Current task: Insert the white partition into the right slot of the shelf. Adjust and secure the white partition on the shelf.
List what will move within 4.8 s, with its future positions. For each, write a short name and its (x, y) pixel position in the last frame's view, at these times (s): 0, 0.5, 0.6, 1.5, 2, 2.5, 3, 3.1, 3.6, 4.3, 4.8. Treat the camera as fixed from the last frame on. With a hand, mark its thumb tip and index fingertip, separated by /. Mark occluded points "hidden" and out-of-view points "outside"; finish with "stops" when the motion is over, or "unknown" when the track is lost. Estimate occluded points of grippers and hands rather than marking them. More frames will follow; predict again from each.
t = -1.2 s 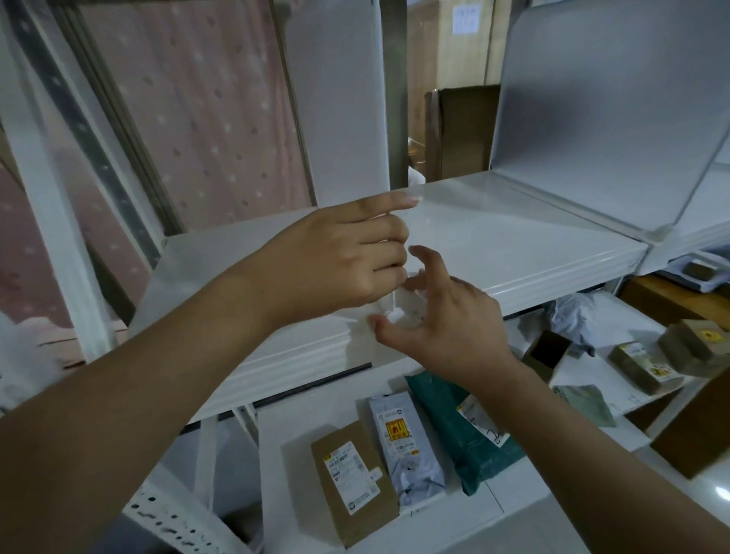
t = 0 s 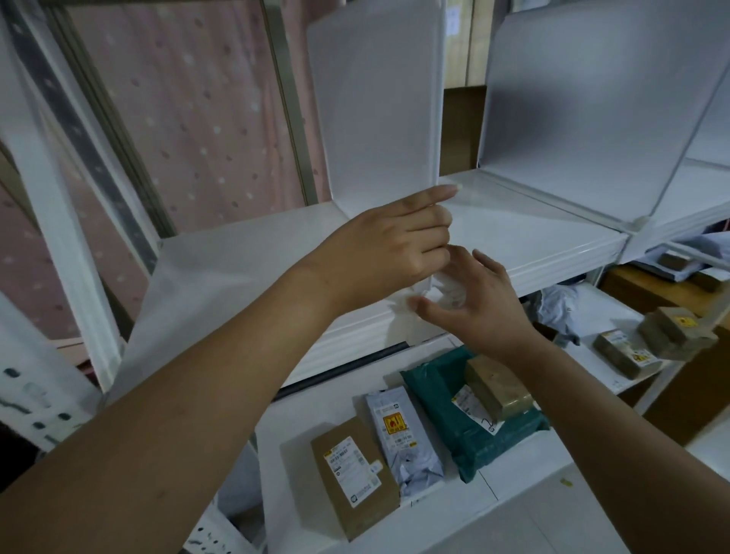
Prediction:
white translucent partition: (382, 120) (369, 120) (365, 117) (345, 114) (365, 142) (353, 146) stops
white translucent partition: (593, 109) (593, 109) (593, 109) (593, 109) (593, 109) (593, 109) (593, 109) (593, 109) (593, 109) (576, 97) (553, 100)
left hand: (425, 236)/(429, 247) (409, 204)/(410, 223) (405, 208)/(402, 227) (396, 252)/(376, 270) (411, 228)/(397, 263) (496, 266)/(513, 232) (616, 246)/(648, 218) (640, 243)/(672, 214) (626, 213)/(658, 190) (628, 179)/(638, 188) (634, 184)/(630, 195)
right hand: (409, 295)/(426, 258) (420, 297)/(433, 289) (420, 297)/(433, 288) (425, 293)/(429, 285) (424, 292)/(441, 308) (544, 280)/(532, 240) (694, 255)/(672, 226) (718, 247)/(695, 219) (690, 229)/(666, 205) (648, 228)/(649, 215) (647, 222)/(651, 220)

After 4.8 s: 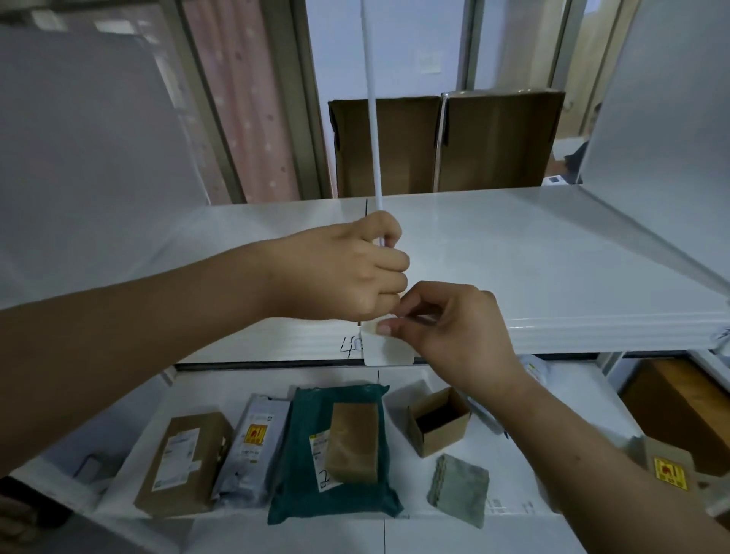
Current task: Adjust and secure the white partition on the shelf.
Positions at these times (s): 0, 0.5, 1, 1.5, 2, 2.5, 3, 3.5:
white translucent partition: (373, 131) (387, 128) (379, 148) stops
white translucent partition: (673, 126) (673, 126) (673, 126) (673, 126) (673, 126) outside outside outside
left hand: (379, 267)/(367, 280) (389, 278)/(372, 285) (467, 333)/(487, 303) outside outside outside outside outside
right hand: (379, 323)/(395, 321) (379, 324)/(392, 320) (467, 331)/(477, 261) (715, 367)/(721, 300) outside outside outside outside

